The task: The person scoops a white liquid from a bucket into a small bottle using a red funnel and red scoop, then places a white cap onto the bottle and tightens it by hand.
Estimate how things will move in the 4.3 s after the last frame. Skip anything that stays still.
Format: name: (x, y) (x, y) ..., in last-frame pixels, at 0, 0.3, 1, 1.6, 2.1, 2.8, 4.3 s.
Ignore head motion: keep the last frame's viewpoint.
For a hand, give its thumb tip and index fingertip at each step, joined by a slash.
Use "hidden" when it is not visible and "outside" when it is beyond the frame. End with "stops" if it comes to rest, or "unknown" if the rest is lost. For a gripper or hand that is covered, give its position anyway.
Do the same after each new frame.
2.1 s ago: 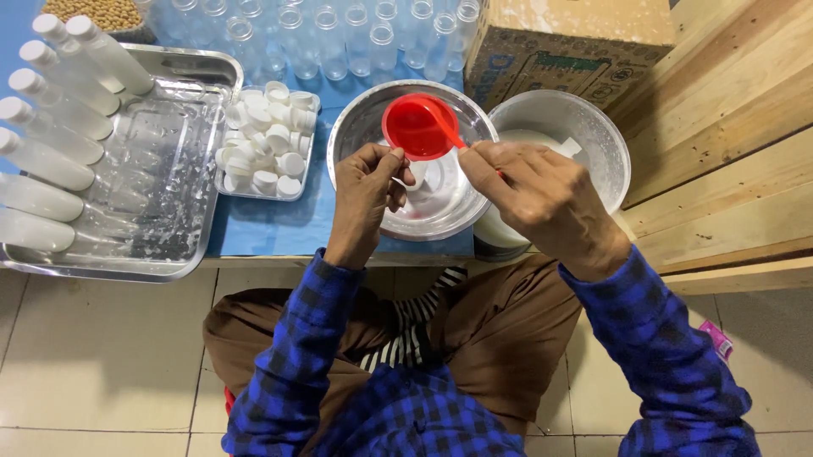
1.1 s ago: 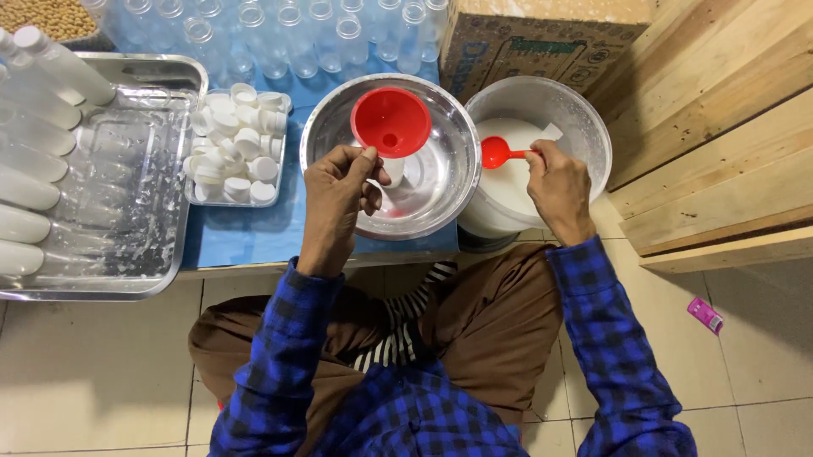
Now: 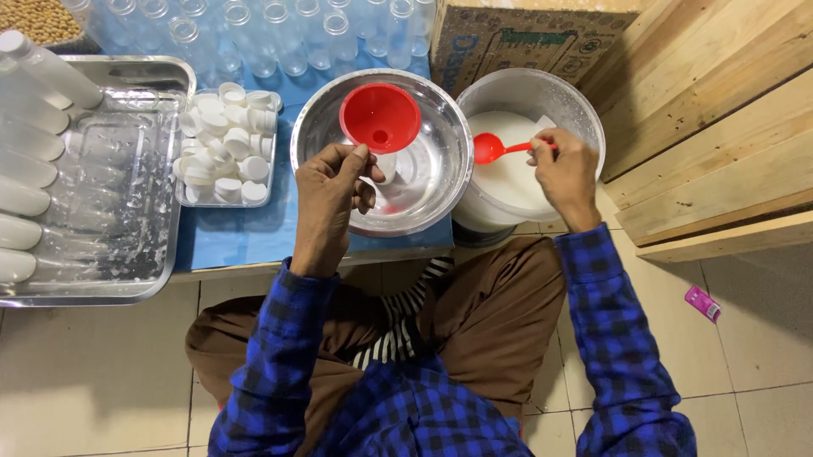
red plastic scoop: (499, 150) (516, 104) (401, 80) (401, 123) (509, 134) (501, 153) (382, 95)
right hand: (534, 141)/(533, 141) (578, 98)/(576, 94) (458, 111)/(458, 89) (463, 155)/(441, 146) (539, 136)/(543, 132) (523, 149)/(525, 147) (454, 143)/(434, 131)

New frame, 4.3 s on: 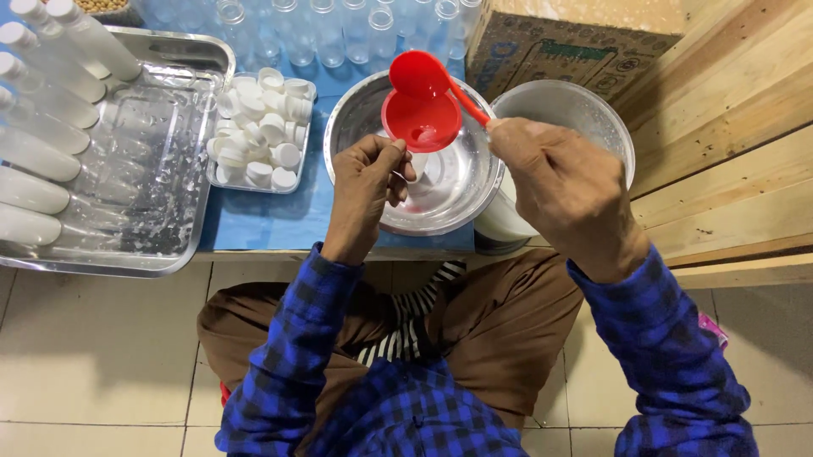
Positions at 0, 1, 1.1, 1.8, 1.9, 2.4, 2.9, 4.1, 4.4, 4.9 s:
red plastic scoop: (441, 83) (553, 131) (543, 150) (526, 163) (526, 164) (554, 137) (515, 73) (555, 121) (529, 154) (524, 157)
right hand: (504, 139)/(491, 123) (602, 142)/(601, 140) (575, 154)/(579, 153) (546, 162)/(550, 161) (545, 162)/(550, 161) (614, 133)/(612, 134) (608, 64)/(611, 64) (591, 133)/(595, 132) (551, 156)/(556, 153) (543, 159)/(548, 157)

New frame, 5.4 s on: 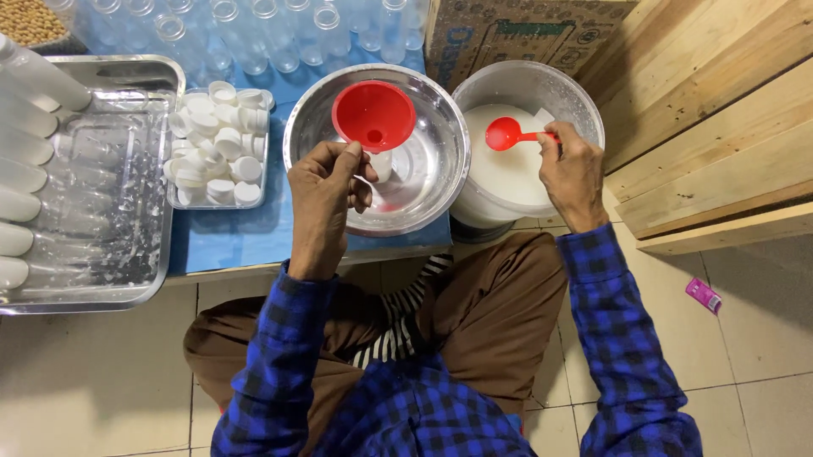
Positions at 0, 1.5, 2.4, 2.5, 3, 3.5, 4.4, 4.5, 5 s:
red plastic scoop: (514, 136) (392, 115) (496, 142) (495, 144) (493, 148) (504, 126) (389, 114) (389, 113) (518, 94)
right hand: (540, 133)/(544, 131) (460, 154)/(427, 155) (518, 141)/(520, 136) (518, 141)/(520, 138) (515, 145)/(518, 142) (560, 118)/(555, 119) (451, 146)/(423, 146) (451, 151)/(419, 147) (571, 117)/(574, 111)

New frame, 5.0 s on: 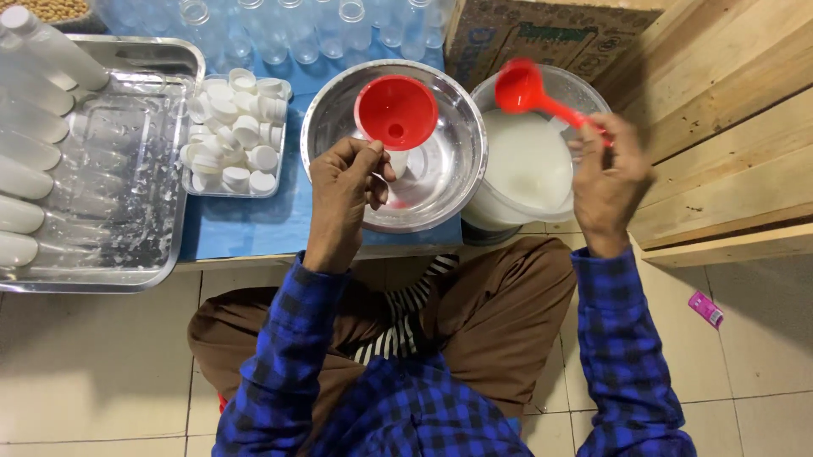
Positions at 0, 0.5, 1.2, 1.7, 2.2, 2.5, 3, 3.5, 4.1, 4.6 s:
red plastic scoop: (537, 98) (508, 152) (517, 142) (504, 74) (413, 112) (415, 118) (530, 138) (504, 157) (525, 145) (500, 80)
right hand: (589, 123)/(592, 116) (527, 153)/(531, 149) (551, 143)/(553, 140) (594, 75)/(599, 71) (473, 148)/(456, 143) (474, 154)/(454, 152) (563, 141)/(569, 138) (519, 158)/(526, 151) (552, 144)/(555, 140) (577, 91)/(586, 85)

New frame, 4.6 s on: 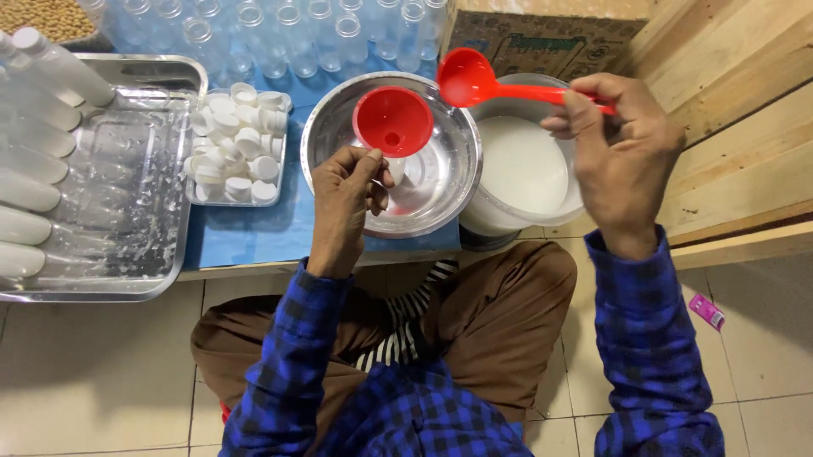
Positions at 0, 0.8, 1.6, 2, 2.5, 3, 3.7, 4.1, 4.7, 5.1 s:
red plastic scoop: (490, 85) (484, 73) (499, 158) (505, 157) (510, 90) (410, 112) (463, 81) (512, 157) (503, 162) (508, 156)
right hand: (564, 94)/(573, 88) (548, 125)/(557, 114) (517, 159)/(521, 154) (538, 153)/(541, 151) (594, 93)/(597, 91) (461, 153)/(449, 143) (535, 138)/(540, 126) (537, 158)/(543, 152) (527, 161)/(531, 156) (539, 153)/(544, 150)

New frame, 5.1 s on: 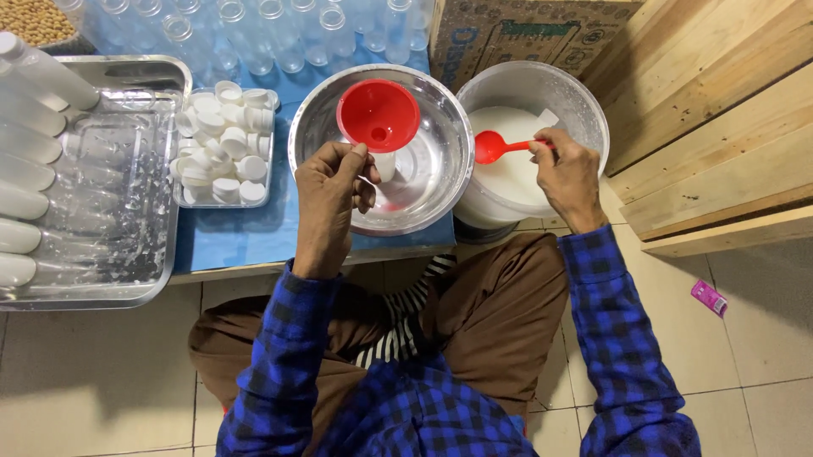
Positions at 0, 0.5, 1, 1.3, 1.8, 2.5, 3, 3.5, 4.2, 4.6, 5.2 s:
red plastic scoop: (500, 147) (509, 120) (435, 82) (397, 95) (385, 103) (511, 127) (499, 145) (509, 129) (413, 87) (378, 103) (389, 108)
right hand: (531, 143)/(536, 140) (570, 110)/(568, 110) (495, 82)/(507, 68) (457, 133)/(457, 111) (444, 151)/(424, 146) (541, 129)/(545, 128) (514, 145)/(519, 140) (558, 120)/(557, 121) (468, 93)/(477, 79) (445, 141)/(422, 135) (464, 140)/(448, 138)

